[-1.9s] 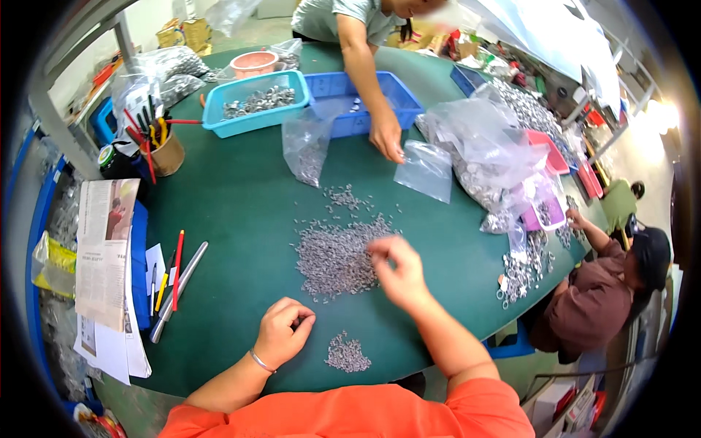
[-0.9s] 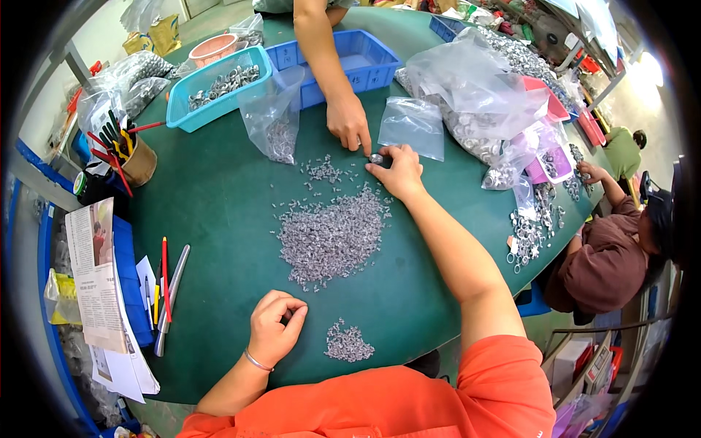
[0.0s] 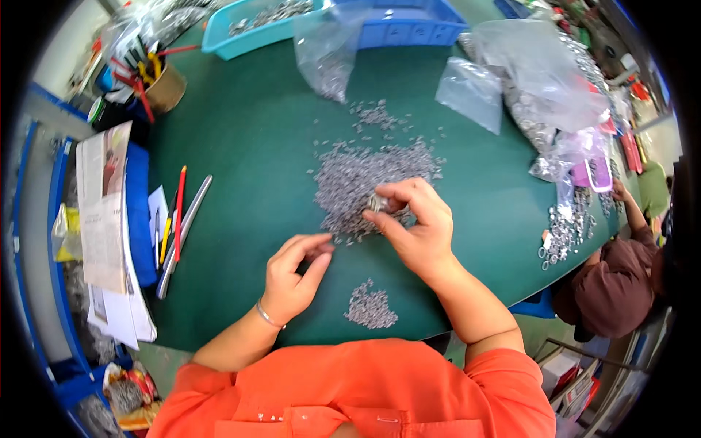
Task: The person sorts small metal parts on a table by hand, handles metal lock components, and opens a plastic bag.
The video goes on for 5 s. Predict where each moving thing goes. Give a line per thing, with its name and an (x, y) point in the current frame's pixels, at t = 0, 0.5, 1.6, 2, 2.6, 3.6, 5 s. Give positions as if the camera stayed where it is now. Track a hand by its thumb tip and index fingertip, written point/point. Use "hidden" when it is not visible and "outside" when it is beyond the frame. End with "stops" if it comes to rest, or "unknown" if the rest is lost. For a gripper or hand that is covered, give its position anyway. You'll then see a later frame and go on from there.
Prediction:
round silver metal lock component: (377, 203) (341, 249) (341, 250) (341, 257) (342, 256) (410, 84) (467, 46)
left hand: (324, 255)/(327, 240) (325, 255)/(328, 245) (325, 254)/(328, 245) (326, 255)/(330, 250) (325, 256)/(333, 251) (320, 242)/(322, 238) (316, 244)/(318, 239)
right hand: (370, 211)/(380, 187) (336, 255)/(338, 237) (332, 259)/(340, 241) (328, 270)/(349, 255) (340, 240)/(348, 260) (408, 83)/(407, 84) (444, 43)/(468, 35)

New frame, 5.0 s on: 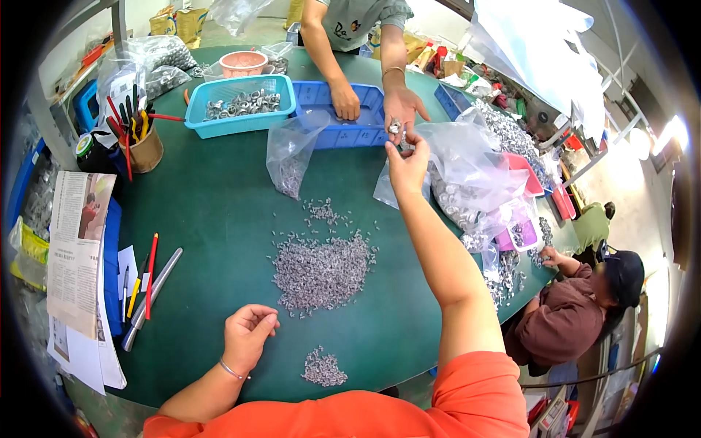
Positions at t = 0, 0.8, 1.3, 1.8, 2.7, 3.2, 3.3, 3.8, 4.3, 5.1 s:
round silver metal lock component: (404, 147) (403, 140) (407, 161) (403, 173) (406, 191) (394, 201) (394, 201) (400, 185) (392, 170) (376, 154)
right hand: (385, 145)/(406, 137) (398, 150)/(404, 143) (400, 168)/(413, 150) (399, 183)/(407, 162) (420, 182)/(402, 175) (400, 208)/(402, 169) (397, 209)/(404, 168) (407, 178)/(397, 174) (394, 172)/(397, 163) (380, 148)/(381, 149)

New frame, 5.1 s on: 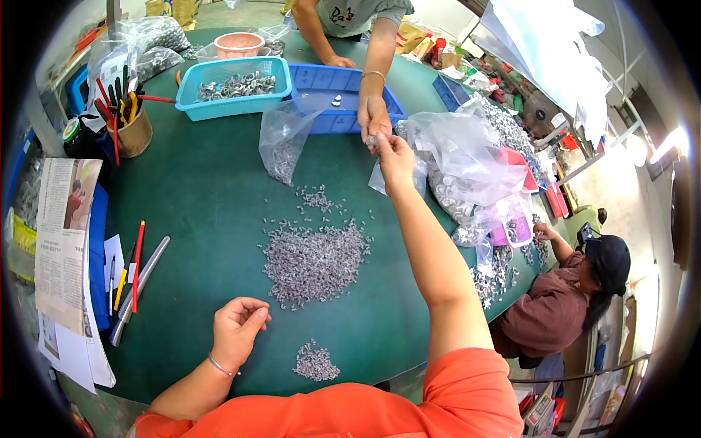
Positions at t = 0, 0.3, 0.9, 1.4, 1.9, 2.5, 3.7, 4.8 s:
round silver metal lock component: (372, 141) (379, 141) (270, 309) (260, 307) (245, 301) (249, 301) (258, 284) (262, 294)
thin metal pin tool: hidden hidden hidden hidden hidden hidden (315, 119) (312, 291)
large crumpled clear plastic bag: (463, 157) (463, 157) (463, 157) (463, 157) (456, 150) (464, 178) (461, 172) (461, 172)
left hand: (265, 309)/(265, 307) (265, 310)/(265, 307) (264, 313)/(262, 305) (252, 312)/(251, 300) (237, 304)/(237, 290) (239, 303)/(241, 290) (245, 293)/(249, 273) (249, 297)/(252, 287)
right hand: (377, 135)/(377, 136) (365, 145)/(381, 138) (278, 324)/(266, 303) (396, 220)/(397, 206) (457, 152)/(464, 139) (411, 200)/(410, 180) (320, 134)/(328, 121) (294, 284)/(286, 276)

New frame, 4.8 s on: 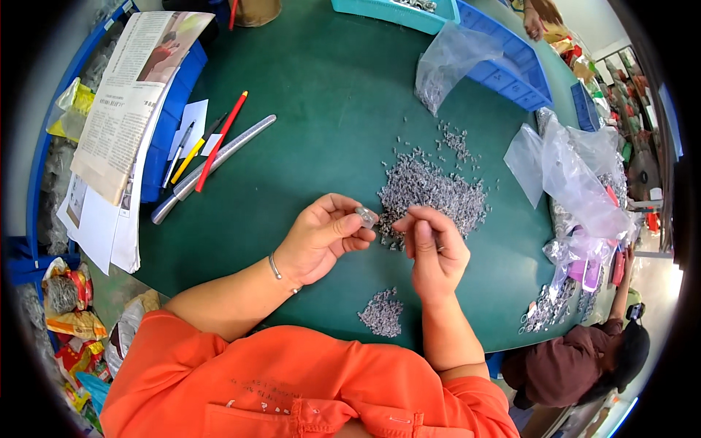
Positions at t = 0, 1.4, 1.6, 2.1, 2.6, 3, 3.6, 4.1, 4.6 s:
round silver metal lock component: (367, 218) (375, 227) (372, 221) (369, 218) (470, 132) (479, 119) (522, 80) (494, 113) (500, 126)
thin metal pin tool: (429, 239) hidden hidden hidden (482, 142) (488, 129) (494, 114) (497, 103) (504, 107)
left hand: (351, 216)/(357, 206) (364, 229)/(373, 218) (360, 224)/(367, 210) (361, 227)/(359, 212) (353, 225)/(350, 213) (349, 218)/(346, 209) (343, 218)/(340, 209) stops
right hand: (414, 223)/(409, 210) (378, 227)/(373, 229) (381, 225)/(381, 218) (381, 224)/(376, 219) (477, 141)/(470, 135) (487, 127)/(480, 122) (528, 80)/(525, 74) (500, 93)/(495, 89) (519, 109)/(501, 96)

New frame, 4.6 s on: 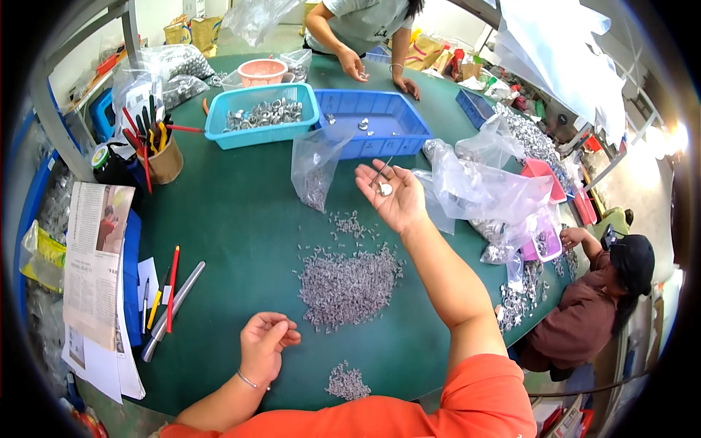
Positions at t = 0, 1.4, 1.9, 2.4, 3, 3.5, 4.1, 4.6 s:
round silver metal lock component: (384, 189) (365, 242) (291, 327) (301, 317) (302, 319) (297, 321) (299, 320) (307, 314)
thin metal pin tool: (381, 171) (375, 225) hidden hidden (322, 312) (313, 311) (319, 308) (312, 298)
left hand: (281, 322)/(281, 317) (285, 322)/(285, 315) (288, 329)/(288, 322) (294, 324)/(294, 313) (298, 329)/(289, 307) (300, 330)/(293, 307) (301, 330)/(294, 310) (307, 337)/(292, 315)
right hand: (394, 165)/(376, 162) (377, 225)/(351, 237) (293, 310)/(295, 305) (305, 320)/(303, 312) (310, 328)/(304, 308) (308, 330)/(302, 306) (311, 320)/(309, 310) (308, 303)/(309, 305)

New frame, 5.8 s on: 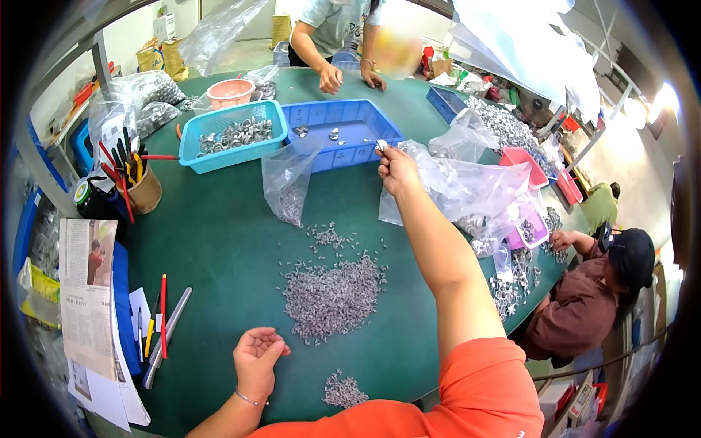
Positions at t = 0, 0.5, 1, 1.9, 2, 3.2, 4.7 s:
right hand: (383, 145)/(381, 144) (384, 138)/(383, 143) (393, 137)/(392, 141) (357, 155)/(348, 160) (337, 176)/(331, 179) (207, 269)/(201, 266) (524, 7)/outside

